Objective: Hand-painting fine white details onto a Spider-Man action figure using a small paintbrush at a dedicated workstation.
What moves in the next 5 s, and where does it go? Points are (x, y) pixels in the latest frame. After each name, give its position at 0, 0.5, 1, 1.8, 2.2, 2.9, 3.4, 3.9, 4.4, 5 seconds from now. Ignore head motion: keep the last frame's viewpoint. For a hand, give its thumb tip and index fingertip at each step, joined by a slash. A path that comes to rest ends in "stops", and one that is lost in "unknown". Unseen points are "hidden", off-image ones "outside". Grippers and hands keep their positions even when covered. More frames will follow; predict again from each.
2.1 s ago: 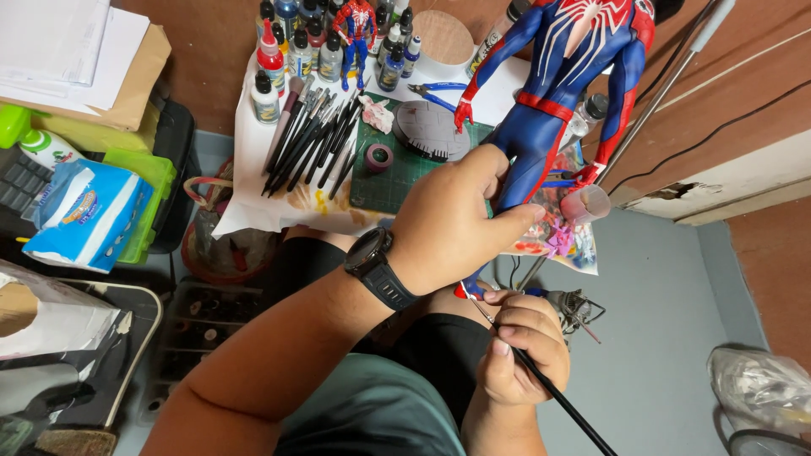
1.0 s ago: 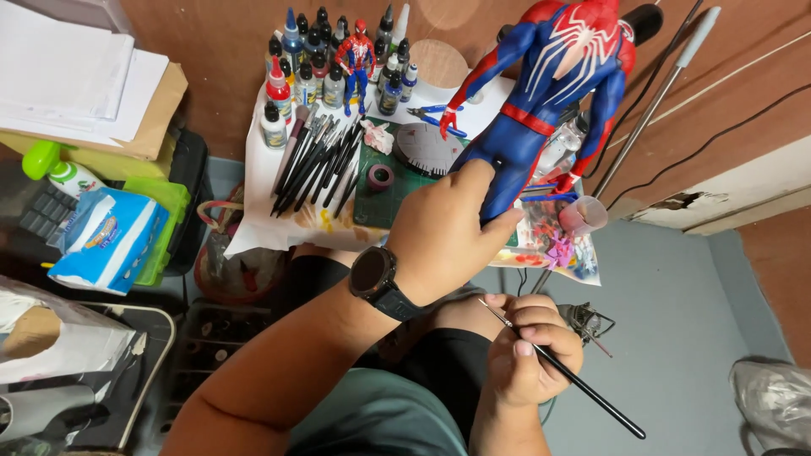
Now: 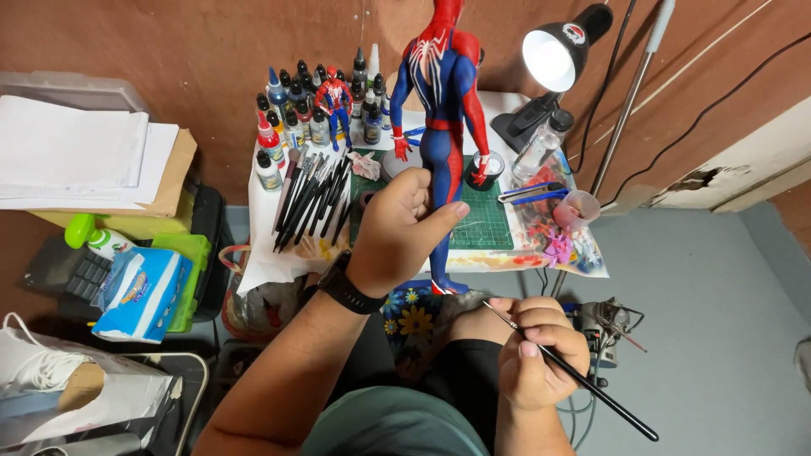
large Spider-Man figure: (444, 130) (422, 156) (421, 160) (431, 163) (419, 134) (458, 77) (435, 72) (361, 130) (330, 180) (358, 188)
long black fine-tip paintbrush: (570, 370) (598, 369) (595, 364) (596, 358) (604, 367) (589, 382) (588, 384) (570, 309) (522, 339) (522, 336)
left hand: (461, 206)/(430, 217) (430, 220)/(439, 228) (430, 214)/(439, 200) (411, 216)/(406, 214) (420, 209)/(430, 202) (459, 167)/(468, 162) (449, 167)/(454, 171) (405, 206)/(402, 206) (395, 248)/(399, 258) (414, 254)/(405, 253)
right hand: (527, 342)/(531, 337) (561, 337)/(564, 333) (562, 333)/(564, 331) (564, 327)/(567, 323) (572, 332)/(577, 327) (564, 350)/(565, 348) (562, 350)/(562, 347) (544, 281)/(543, 274) (497, 326)/(495, 324) (501, 322)/(497, 315)

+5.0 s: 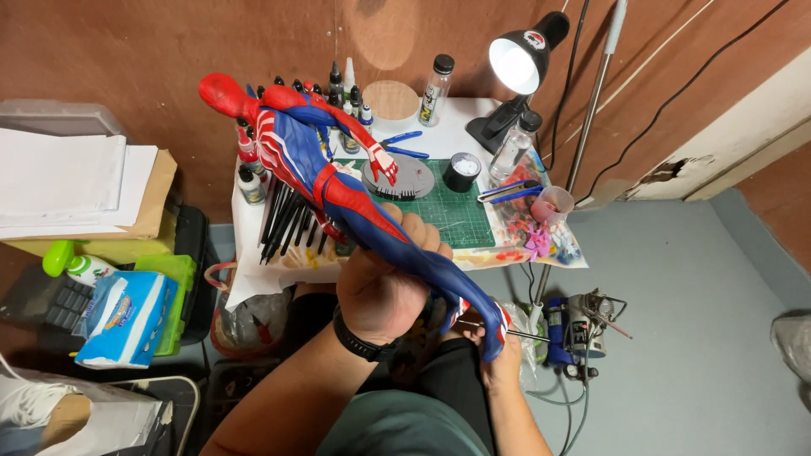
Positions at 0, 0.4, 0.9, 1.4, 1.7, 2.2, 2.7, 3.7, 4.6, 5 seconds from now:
large Spider-Man figure: (337, 193) (331, 197) (322, 195) (320, 196) (321, 193) (329, 205) (340, 226) (392, 197) (396, 184) (397, 213)
left hand: (395, 252)/(387, 253) (393, 250)/(383, 254) (378, 251)/(377, 246) (373, 249)/(372, 249) (372, 250)/(372, 254) (380, 249)/(379, 260) (402, 272)/(391, 273) (422, 251)/(413, 251) (401, 226)/(409, 220) (400, 254)/(410, 248)
right hand: (490, 320)/(486, 313) (490, 318)/(485, 323) (491, 318)/(488, 309) (488, 326)/(484, 314) (489, 327)/(489, 323) (474, 328)/(489, 325) (489, 322)/(487, 314) stops

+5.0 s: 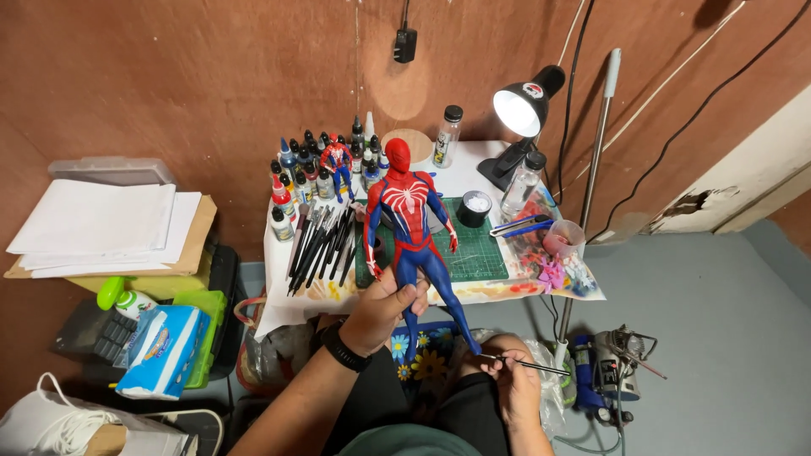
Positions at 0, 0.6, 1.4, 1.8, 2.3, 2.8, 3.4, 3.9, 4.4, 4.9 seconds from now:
large Spider-Man figure: (413, 247) (415, 250) (385, 258) (378, 257) (380, 262) (389, 265) (417, 277) (434, 290) stops
long black fine-tip paintbrush: (522, 364) (523, 364) (551, 242) (531, 203) (525, 201) (538, 209) (548, 322) (582, 340) (584, 350) (576, 357)
left hand: (416, 285)/(426, 280) (416, 280)/(428, 267) (378, 285)/(389, 265) (373, 277)/(386, 254) (377, 280)/(384, 252) (382, 284)/(388, 256) (410, 290)/(432, 297) (419, 307)/(440, 320) stops
right hand: (509, 355)/(505, 357) (509, 357)/(507, 358) (531, 232)/(530, 229) (511, 199)/(510, 200) (506, 199)/(504, 201) (518, 203)/(517, 204) (510, 315)/(513, 306) (527, 331)/(523, 330) (526, 332)/(523, 330) (516, 334)/(517, 331)

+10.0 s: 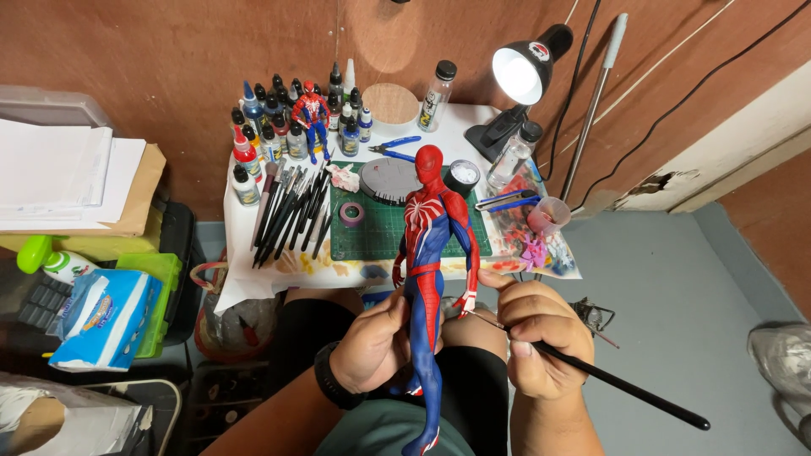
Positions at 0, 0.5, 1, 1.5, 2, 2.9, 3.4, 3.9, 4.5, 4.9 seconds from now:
large Spider-Man figure: (423, 275) (423, 275) (423, 275) (423, 275) (391, 258) (402, 264) (416, 273) stops
long black fine-tip paintbrush: (588, 369) (590, 365) (587, 362) (590, 354) (523, 188) (571, 308) (582, 347) stops
left hand: (405, 297)/(432, 298) (406, 299)/(431, 298) (405, 300)/(430, 297) (404, 299)/(430, 300) (374, 283)/(402, 294) (386, 290)/(404, 311) (397, 297)/(414, 320) stops
right hand: (518, 343)/(514, 337) (523, 339)/(520, 336) (521, 336)/(520, 333) (528, 333)/(524, 329) (499, 182)/(497, 180) (529, 309)/(532, 301) (512, 334)/(510, 331) stops

